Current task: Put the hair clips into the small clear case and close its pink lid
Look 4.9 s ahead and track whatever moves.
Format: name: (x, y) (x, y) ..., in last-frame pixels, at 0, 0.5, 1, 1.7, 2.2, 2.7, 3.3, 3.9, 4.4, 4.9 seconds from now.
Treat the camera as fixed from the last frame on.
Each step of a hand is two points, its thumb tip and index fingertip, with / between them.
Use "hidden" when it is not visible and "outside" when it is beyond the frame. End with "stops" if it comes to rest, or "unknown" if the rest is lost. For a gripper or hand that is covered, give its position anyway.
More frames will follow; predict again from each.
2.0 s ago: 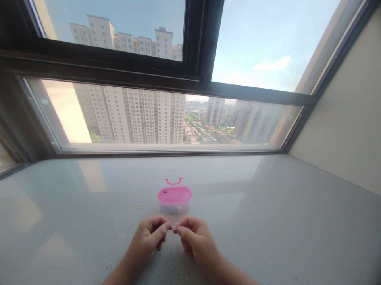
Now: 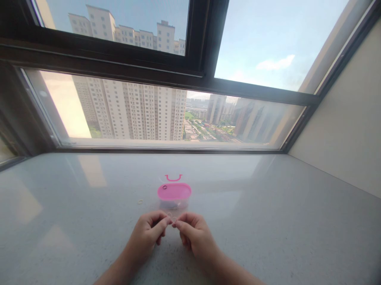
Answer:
small pale pink hair clip: (173, 222) (173, 223) (174, 226) (173, 226) (172, 225) (175, 222) (174, 222) (161, 186) hidden hidden
left hand: (170, 218)/(172, 227) (172, 221)/(171, 234) (174, 225)/(173, 238) (171, 223)/(169, 237) (172, 223)/(169, 238) (171, 226)/(177, 215) (173, 225)/(176, 223) (162, 188)/(161, 187) (161, 190)/(169, 182) (160, 191)/(171, 180)
right hand: (175, 220)/(175, 229) (176, 221)/(177, 229) (175, 224)/(178, 234) (172, 225)/(174, 226) (171, 224)/(176, 229) (175, 221)/(178, 227) (178, 219)/(178, 225) (179, 220)/(178, 221) (178, 222)/(177, 222) (178, 224)/(176, 224)

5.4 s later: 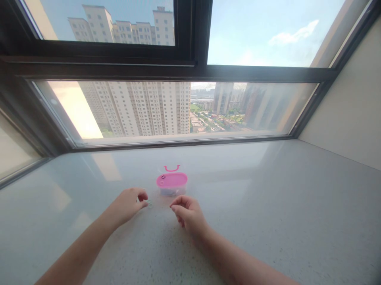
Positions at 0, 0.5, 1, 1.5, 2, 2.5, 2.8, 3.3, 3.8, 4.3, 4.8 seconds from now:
small pale green hair clip: (147, 205) (150, 202) (142, 198) (165, 210) (167, 215) (167, 210) (170, 214) (170, 214) (169, 214) (169, 211) (168, 207)
left hand: (147, 201)/(148, 203) (150, 202)/(151, 205) (147, 197)/(147, 200) (163, 206)/(162, 211) (168, 213)/(168, 208) (169, 210)/(166, 215) (170, 212)/(167, 218) (171, 213)/(168, 219) (170, 211)/(167, 219) (172, 214)/(170, 219) (168, 206)/(166, 213)
right hand: (173, 207)/(173, 208) (172, 207)/(172, 209) (173, 207)/(173, 209) (167, 209)/(171, 215) (165, 218)/(170, 225) (172, 211)/(175, 218) (169, 211)/(174, 219) (169, 216)/(172, 222) (167, 218)/(169, 227) (170, 212)/(174, 220) (172, 208)/(172, 215)

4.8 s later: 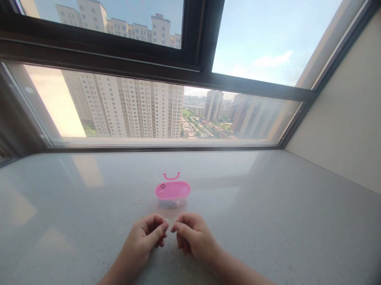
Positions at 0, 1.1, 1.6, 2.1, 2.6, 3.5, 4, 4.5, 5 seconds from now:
left hand: (171, 222)/(168, 231) (172, 225)/(169, 234) (172, 226)/(168, 235) (172, 225)/(168, 235) (172, 226)/(168, 235) (172, 228)/(168, 237) (171, 227)/(168, 238) stops
right hand: (175, 225)/(174, 233) (174, 227)/(175, 235) (174, 228)/(174, 234) (172, 227)/(173, 235) (172, 228)/(174, 235) (172, 231)/(175, 239) stops

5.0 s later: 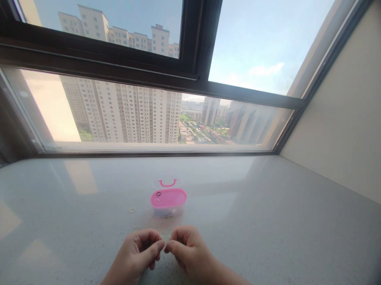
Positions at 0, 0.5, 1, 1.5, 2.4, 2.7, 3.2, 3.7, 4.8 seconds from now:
left hand: (166, 242)/(163, 253) (166, 239)/(162, 249) (167, 237)/(163, 247) stops

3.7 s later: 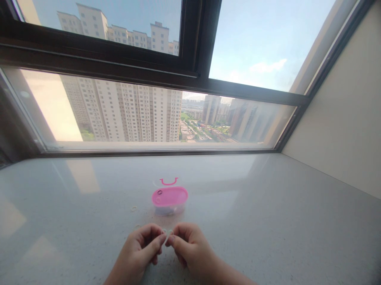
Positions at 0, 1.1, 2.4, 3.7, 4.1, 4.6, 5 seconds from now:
right hand: (168, 238)/(170, 247) (166, 238)/(170, 248) (167, 240)/(170, 248) (171, 246)/(171, 253) stops

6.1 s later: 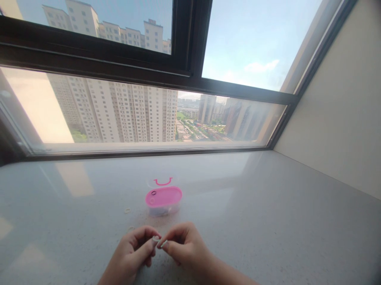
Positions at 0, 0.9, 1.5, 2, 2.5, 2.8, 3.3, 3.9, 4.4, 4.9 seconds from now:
small pale green hair clip: (158, 240) (159, 238) (161, 235) (161, 235) (160, 235) (160, 233) (161, 232) (161, 232) (162, 233) (160, 236)
right hand: (161, 245)/(159, 250) (162, 243)/(167, 243) (163, 242)/(166, 242) (162, 241)/(166, 242) (161, 241)/(166, 241) (161, 240)/(166, 241) (162, 237)/(167, 238) (162, 237)/(167, 237) (162, 236)/(167, 236) (166, 239)/(167, 237)

